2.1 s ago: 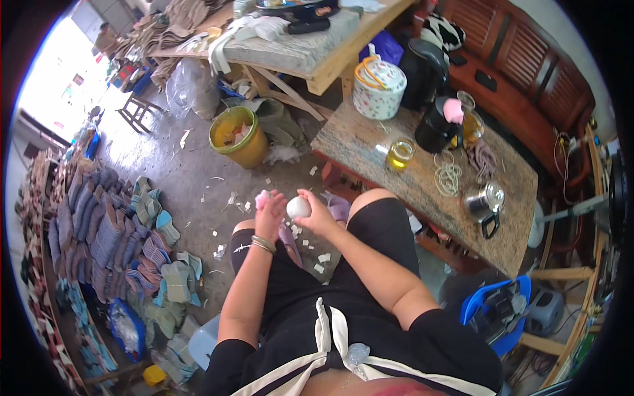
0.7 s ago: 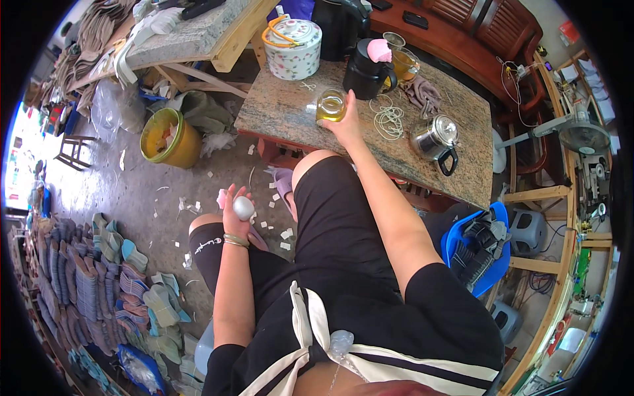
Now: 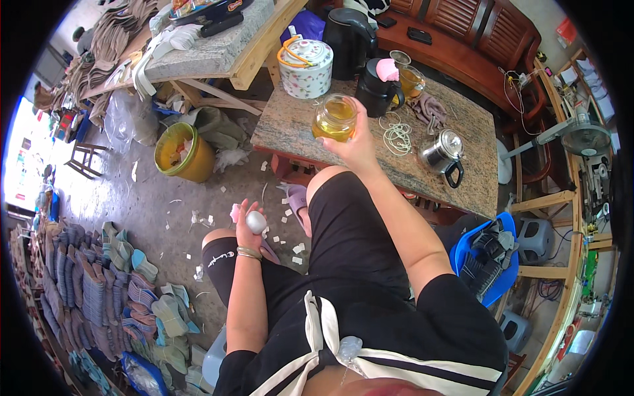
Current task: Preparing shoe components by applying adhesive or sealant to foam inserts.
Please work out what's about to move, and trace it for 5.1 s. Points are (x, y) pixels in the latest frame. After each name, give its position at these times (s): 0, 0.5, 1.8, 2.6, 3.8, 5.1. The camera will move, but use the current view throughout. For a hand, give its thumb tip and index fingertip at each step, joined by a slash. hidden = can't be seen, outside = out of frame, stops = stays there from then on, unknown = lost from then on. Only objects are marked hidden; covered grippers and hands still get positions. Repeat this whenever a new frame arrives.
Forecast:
glass jar of tea: (335, 119) (376, 277) outside (357, 393) (275, 174) (349, 125)
right hand: (321, 142)/(346, 99) (335, 266)/(378, 123) outside/(447, 246) (401, 338)/(374, 184) (289, 222)/(283, 111) (349, 139)/(376, 115)

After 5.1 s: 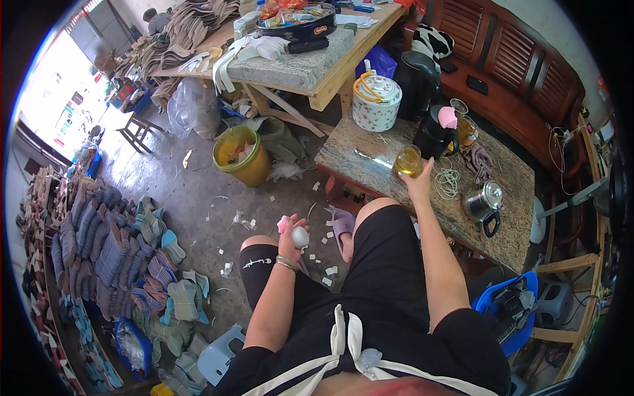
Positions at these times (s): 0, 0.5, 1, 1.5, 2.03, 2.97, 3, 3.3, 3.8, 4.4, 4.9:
small white egg-shaped object: hidden (301, 236) (303, 235) (310, 230) (309, 230) (313, 220) (313, 219) (309, 227) stops
crumpled pink tissue: hidden (284, 224) (287, 222) (292, 220) (331, 176) (473, 331) (473, 334) (485, 334) (491, 324) (502, 323) (498, 329)
right hand: (404, 175)/(431, 158) (374, 244)/(387, 215) (307, 253)/(304, 223) (305, 243)/(308, 219) stops

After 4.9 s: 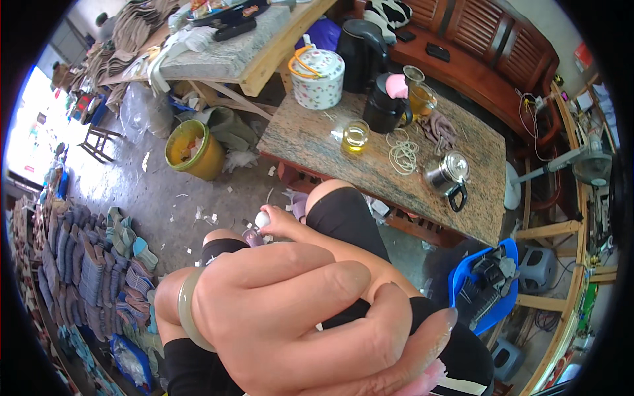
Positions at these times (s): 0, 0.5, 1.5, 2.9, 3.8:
crumpled pink tissue: (426, 379) outside (244, 206) (254, 204) (254, 205)
left hand: (431, 353)/(469, 322) (428, 375)/(450, 343) (249, 209)/(249, 208) (255, 204)/(264, 203) (256, 204)/(265, 203)

